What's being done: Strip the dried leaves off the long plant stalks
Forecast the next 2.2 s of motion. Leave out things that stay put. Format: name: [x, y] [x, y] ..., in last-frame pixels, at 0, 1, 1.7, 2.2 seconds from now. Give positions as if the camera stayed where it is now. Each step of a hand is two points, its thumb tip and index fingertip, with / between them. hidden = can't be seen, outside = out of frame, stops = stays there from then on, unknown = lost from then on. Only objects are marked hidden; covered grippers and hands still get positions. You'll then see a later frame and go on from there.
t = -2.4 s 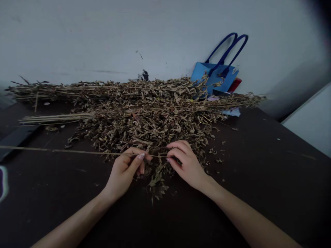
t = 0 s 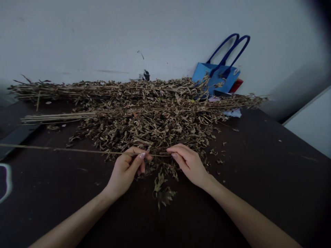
long thin dried plant stalk: [88, 151] [80, 148] [105, 141] [99, 150]
left hand: [145, 154]/[145, 170] [151, 162]/[154, 165] [163, 187]/[167, 190] [167, 215]/[176, 211]
right hand: [173, 155]/[166, 153] [168, 167]/[161, 166] [192, 138]/[187, 131] [178, 151]/[177, 150]

